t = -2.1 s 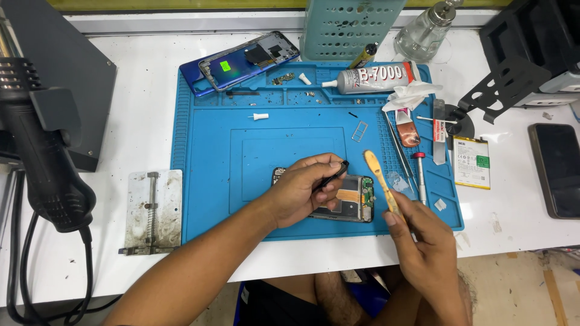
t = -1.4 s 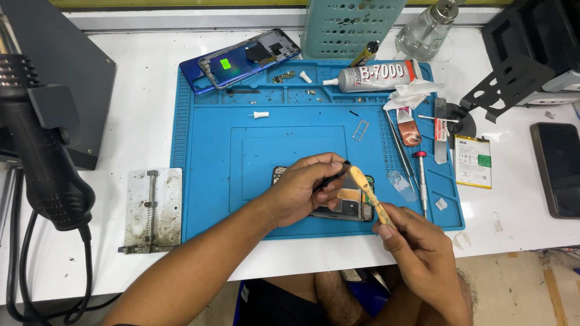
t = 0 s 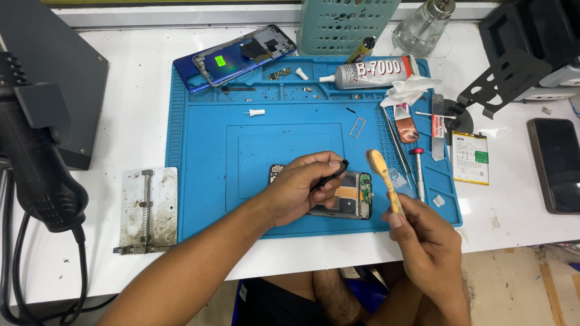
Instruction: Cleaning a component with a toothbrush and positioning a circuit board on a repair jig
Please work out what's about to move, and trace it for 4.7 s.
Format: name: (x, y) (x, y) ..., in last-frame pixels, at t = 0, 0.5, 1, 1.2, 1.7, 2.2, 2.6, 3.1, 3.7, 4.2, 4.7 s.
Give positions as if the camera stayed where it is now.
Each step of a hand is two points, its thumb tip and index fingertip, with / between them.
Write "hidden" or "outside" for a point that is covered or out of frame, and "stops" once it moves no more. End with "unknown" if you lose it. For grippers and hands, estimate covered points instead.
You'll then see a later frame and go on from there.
yellow toothbrush: (391, 192) (389, 203) (365, 203) (366, 201) (386, 191) (371, 202) (459, 176) outside outside stops
small black speaker module: (333, 175) (332, 174) (329, 175) (329, 175) (332, 173) (331, 175) (333, 171) (340, 175) (337, 163) (354, 171) (361, 182)
left hand: (339, 164)/(340, 176) (338, 163)/(338, 174) (338, 164)/(337, 173) (338, 164)/(339, 174) (339, 162)/(338, 174) (339, 164)/(340, 173) (340, 160)/(341, 171) (345, 171)/(340, 168) (336, 156)/(357, 145) (344, 170)/(363, 161) (350, 180)/(365, 170)
right hand: (394, 219)/(390, 195) (394, 231)/(385, 203) (376, 229)/(364, 203) (375, 228)/(364, 202) (388, 218)/(386, 194) (375, 228)/(375, 200) (440, 190)/(454, 172) outside (387, 145)/(386, 133) (373, 193)/(373, 172) (371, 196)/(370, 176)

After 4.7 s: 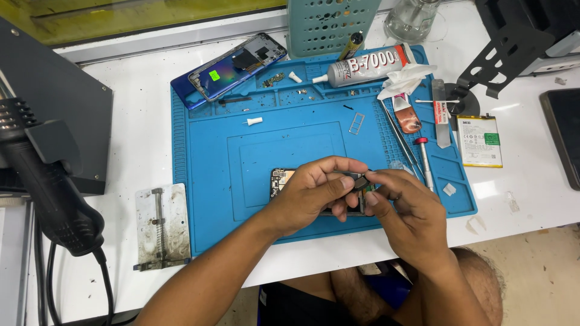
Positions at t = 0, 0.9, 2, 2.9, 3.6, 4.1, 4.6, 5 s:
small black speaker module: (361, 182) (363, 178) (358, 184) (379, 124) (378, 129) stops
opened phone chassis: (323, 192) (323, 192) (323, 192) (326, 193) (329, 195) (351, 164) (344, 143) (317, 153)
small green circuit board: (369, 188) (369, 188) (369, 188) (369, 188) (377, 190) (397, 190) (349, 200) (331, 207)
left hand: (351, 181)/(366, 168) (362, 197)/(372, 180) (340, 169)/(343, 172) (347, 232)/(342, 170) (345, 221)/(348, 173) (365, 207)/(358, 145) (317, 152)/(354, 148) (302, 142)/(342, 142)
right hand: (374, 195)/(371, 175) (373, 198)/(382, 196) (372, 195)/(371, 201) (390, 136)/(390, 135) (393, 187)/(387, 171) (410, 174)/(396, 163) (361, 202)/(363, 185) (345, 205)/(347, 179)

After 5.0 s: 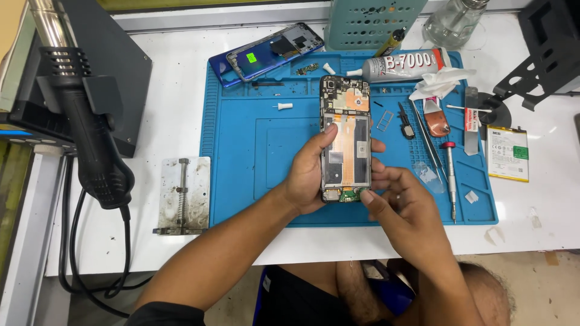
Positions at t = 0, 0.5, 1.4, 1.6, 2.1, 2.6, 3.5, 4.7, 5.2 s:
opened phone chassis: (345, 139) (355, 153) (358, 164) (361, 162) (367, 166) (370, 168) (363, 161) (358, 161) (362, 166)
small green circuit board: (352, 195) (351, 205) (354, 211) (353, 211) (354, 219) (354, 221) (351, 213) (355, 211) (354, 219)
left hand: (333, 125)/(372, 131) (348, 134)/(380, 160) (354, 140)/(384, 179) (358, 142)/(386, 177) (367, 155)/(382, 181) (370, 159)/(385, 181) (365, 151)/(387, 182) (358, 145)/(386, 177) (363, 151)/(384, 182)
right hand: (366, 194)/(369, 170) (363, 203)/(357, 192) (366, 204)/(361, 201) (367, 204)/(362, 202) (364, 207)/(362, 201) (363, 207)/(368, 205) (358, 213)/(359, 208) (385, 206)/(371, 197) (377, 223)/(351, 212)

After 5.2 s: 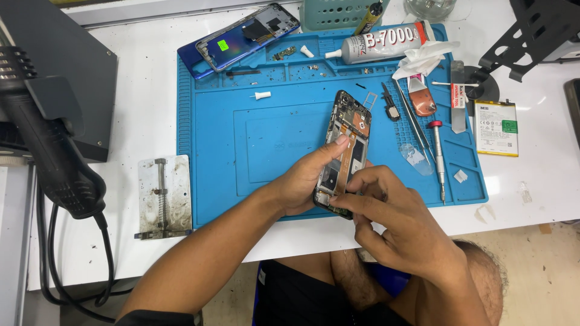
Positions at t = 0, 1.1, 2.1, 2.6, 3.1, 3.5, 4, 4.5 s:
opened phone chassis: (343, 154) (343, 155) (345, 155) (342, 153) (335, 140) (340, 145) stops
small green circuit board: (339, 209) (339, 209) (341, 214) (343, 210) (337, 196) (336, 201) stops
left hand: (344, 137)/(369, 168) (346, 138)/(370, 171) (353, 142)/(371, 162) (344, 136)/(371, 169) (334, 132)/(363, 151) (340, 140)/(366, 158) stops
right hand: (362, 212)/(333, 203) (359, 213)/(335, 204) (362, 220)/(342, 206) (350, 218)/(344, 206) (340, 212)/(345, 204) (340, 213)/(345, 212) (339, 211)/(338, 200) (338, 212)/(339, 202)

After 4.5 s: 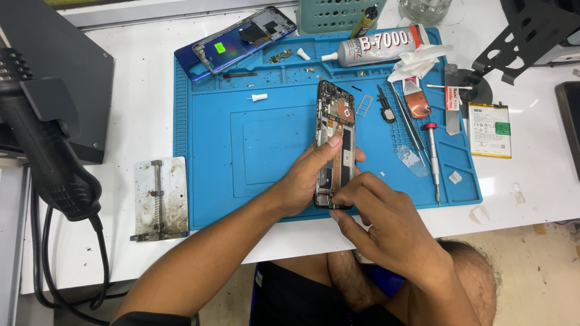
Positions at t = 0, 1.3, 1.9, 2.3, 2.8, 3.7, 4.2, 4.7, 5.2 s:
opened phone chassis: (335, 145) (336, 146) (337, 147) (338, 148) (337, 146) (342, 151) (344, 155) (342, 153) (340, 143)
small green circuit board: (333, 201) (338, 202) (341, 205) (340, 206) (339, 202) (335, 209) (339, 213) (348, 210) (420, 192)
left hand: (336, 137)/(361, 158) (336, 136)/(366, 158) (337, 136)/(367, 160) (336, 137)/(368, 162) (337, 134)/(368, 157) (347, 143)/(365, 154) (350, 147)/(364, 165) (346, 143)/(368, 167) (344, 161)/(374, 156)
right hand: (336, 212)/(337, 202) (358, 209)/(359, 209) (367, 195)/(371, 195) (363, 196)/(367, 193) (356, 200)/(351, 193) (343, 216)/(339, 208) (344, 220)/(346, 217) (351, 220)/(358, 215) (437, 201)/(445, 183)

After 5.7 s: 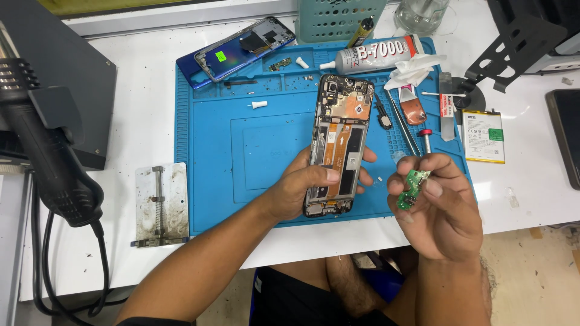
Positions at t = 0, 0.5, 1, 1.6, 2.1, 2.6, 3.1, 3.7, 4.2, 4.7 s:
opened phone chassis: (339, 146) (342, 146) (341, 147) (340, 147) (338, 150) (217, 99) (189, 131) (188, 132) (184, 124) (190, 116)
small green circuit board: (412, 188) (413, 194) (415, 196) (396, 187) (384, 195) (392, 184) (411, 175) (403, 171) (403, 169) (417, 165)
left hand: (340, 174)/(366, 152) (340, 174)/(369, 157) (341, 173)/(367, 156) (336, 181)/(368, 154) (340, 165)/(350, 143) (191, 86)/(164, 53) (164, 107)/(124, 95) (212, 121)/(135, 101) (203, 114)/(124, 96) (197, 101)/(127, 91)
right hand: (428, 187)/(426, 170) (429, 190)/(422, 173) (428, 191)/(420, 173) (400, 184)/(398, 169) (363, 197)/(368, 181) (385, 190)/(388, 175) (408, 182)/(405, 164) (411, 192)/(408, 151) (407, 190)/(412, 154) (414, 189)/(427, 152)

